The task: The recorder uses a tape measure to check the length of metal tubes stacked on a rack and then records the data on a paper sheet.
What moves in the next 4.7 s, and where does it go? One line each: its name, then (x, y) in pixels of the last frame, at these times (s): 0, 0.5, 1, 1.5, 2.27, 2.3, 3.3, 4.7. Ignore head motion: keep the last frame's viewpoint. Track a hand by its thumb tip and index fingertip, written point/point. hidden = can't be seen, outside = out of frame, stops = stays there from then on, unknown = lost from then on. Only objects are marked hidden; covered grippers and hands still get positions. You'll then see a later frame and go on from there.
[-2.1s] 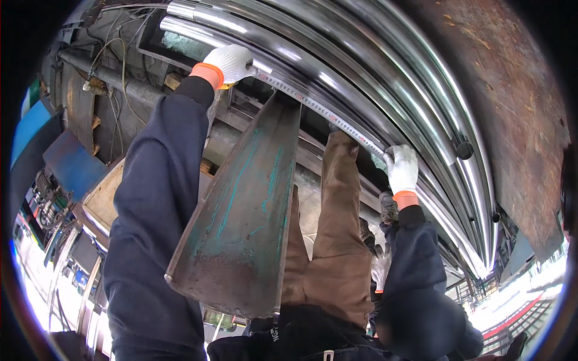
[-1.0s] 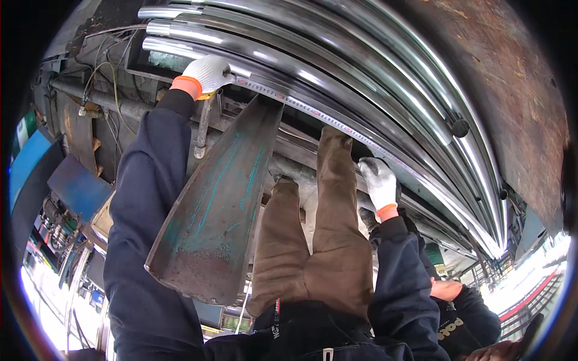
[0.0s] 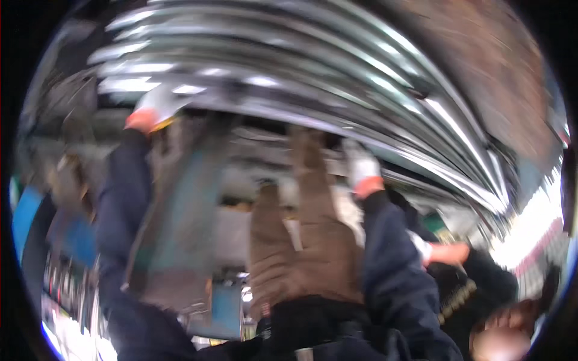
yellow tape measure: (163, 122) (152, 122) (156, 116) (152, 118) hidden hidden hidden outside
left hand: (186, 100)/(180, 91) (172, 98)/(161, 96) (175, 93)/(167, 90) (173, 92)/(164, 89) unknown
right hand: (342, 158)/(341, 147) (351, 161)/(346, 160) (344, 170)/(341, 169) (347, 172)/(343, 171) (485, 236)/(485, 227) (484, 244)/(484, 235) (459, 347)/(454, 342) (458, 264)/(455, 259)

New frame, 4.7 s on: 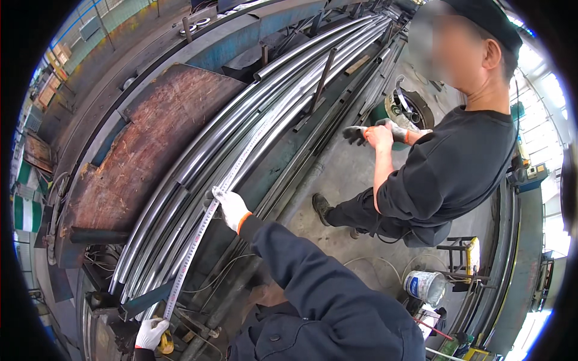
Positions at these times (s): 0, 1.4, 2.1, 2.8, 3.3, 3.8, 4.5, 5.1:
yellow tape measure: (165, 343) (242, 310) (251, 281) hidden hidden (393, 128) (422, 181) (463, 214)
left hand: (165, 324)/(166, 328) (245, 288)/(250, 292) (258, 261)/(261, 263) (330, 218)/(322, 231) (322, 191)/(314, 202) (357, 165)/(347, 173) (423, 156)/(416, 165) (461, 202)/(457, 212)
right hand: (215, 187)/(210, 193) (282, 229)/(271, 230) (347, 192)/(337, 193) (402, 79)/(397, 77) (377, 90)/(372, 91) (395, 71)/(391, 69) (389, 82)/(386, 87) (430, 151)/(429, 160)

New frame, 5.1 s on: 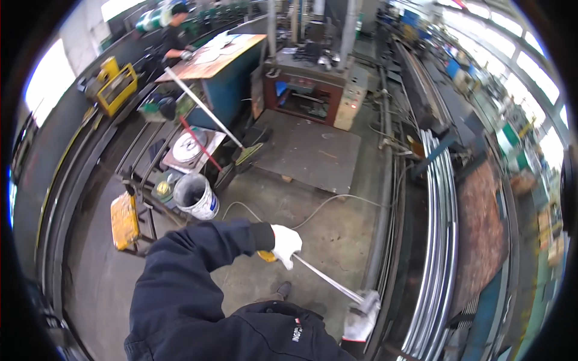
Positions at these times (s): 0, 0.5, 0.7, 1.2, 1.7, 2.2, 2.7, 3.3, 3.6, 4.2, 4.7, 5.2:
yellow tape measure: (267, 255) (205, 317) (196, 342) (172, 343) (116, 313) (82, 276) (73, 241) (81, 206) (85, 181) (106, 147) (123, 128) (143, 91)
left hand: (290, 269)/(286, 255) (229, 310)/(221, 307) (216, 330)/(209, 329) (168, 324)/(174, 329) (106, 305)/(114, 306) (76, 275)/(78, 274) (91, 295)/(93, 299) (76, 245)/(77, 246) (77, 226)/(78, 228) (87, 171)/(88, 173) (100, 143)/(102, 144) (117, 123)/(117, 126)
right hand: (381, 308)/(373, 301) (320, 246)/(314, 249) (285, 239)/(281, 245) (162, 286)/(165, 291) (111, 307)/(117, 310) (78, 275)/(84, 278) (70, 238)/(74, 243) (80, 204)/(81, 208) (84, 178)/(85, 183) (105, 145)/(107, 149) (122, 125)/(124, 129) (142, 89)/(145, 92)

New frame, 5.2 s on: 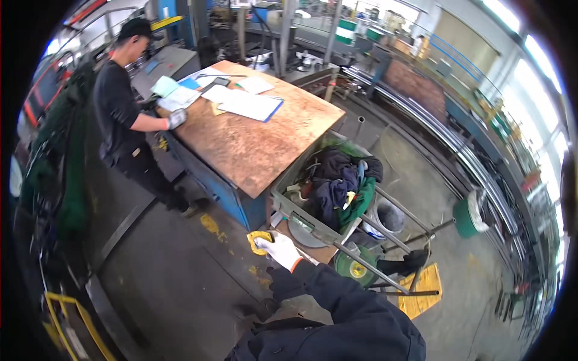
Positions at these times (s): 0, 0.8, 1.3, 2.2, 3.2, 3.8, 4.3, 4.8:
yellow tape measure: (260, 242) (263, 172) (269, 161) (286, 165) (278, 156) (273, 149) (275, 151) (273, 154)
left hand: outside (170, 284)/(169, 283) (178, 250)/(176, 250) (170, 218)/(170, 221) (160, 215)/(159, 219) stops
right hand: (257, 242)/(262, 240) (249, 160)/(263, 162) (257, 148)/(267, 145) (267, 159)/(279, 143) (258, 152)/(271, 134) (255, 145)/(266, 128) (258, 150)/(269, 130) (256, 151)/(270, 133)

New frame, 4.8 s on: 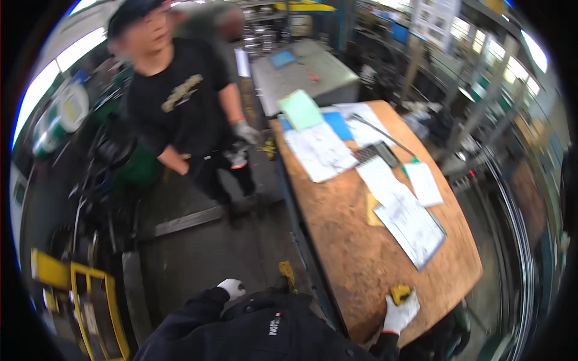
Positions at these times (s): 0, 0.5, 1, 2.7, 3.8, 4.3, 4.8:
left hand: (244, 292)/(242, 289) (238, 290)/(235, 288) (244, 266)/(242, 263) (248, 260)/(247, 255) (257, 258)/(257, 255) (261, 266)/(258, 262) (257, 266)/(255, 265)
right hand: (390, 300)/(415, 290) (388, 299)/(414, 289) (389, 300)/(416, 296) (404, 341)/(402, 343) (404, 340)/(401, 344) (397, 343)/(401, 345) (416, 339)/(412, 346)

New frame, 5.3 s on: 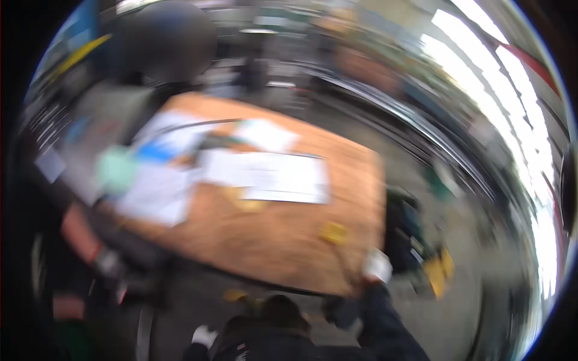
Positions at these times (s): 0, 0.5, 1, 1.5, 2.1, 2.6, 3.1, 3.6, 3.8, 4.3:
left hand: (218, 329)/(215, 328) (201, 320)/(195, 321) (218, 330)/(215, 330) (217, 342)/(214, 341) (218, 339)/(214, 337) (204, 325)/(200, 324) (208, 320)/(205, 320) (217, 319)/(211, 317) (224, 321)/(216, 321) (224, 338)/(222, 343)
right hand: (370, 255)/(373, 251) (373, 247)/(373, 251) (380, 239)/(381, 244) (381, 237)/(383, 237) (375, 245)/(378, 243) (375, 248)/(374, 250) (375, 247)/(374, 251) (369, 253)/(372, 253) (381, 241)/(380, 243) (384, 236)/(387, 236)

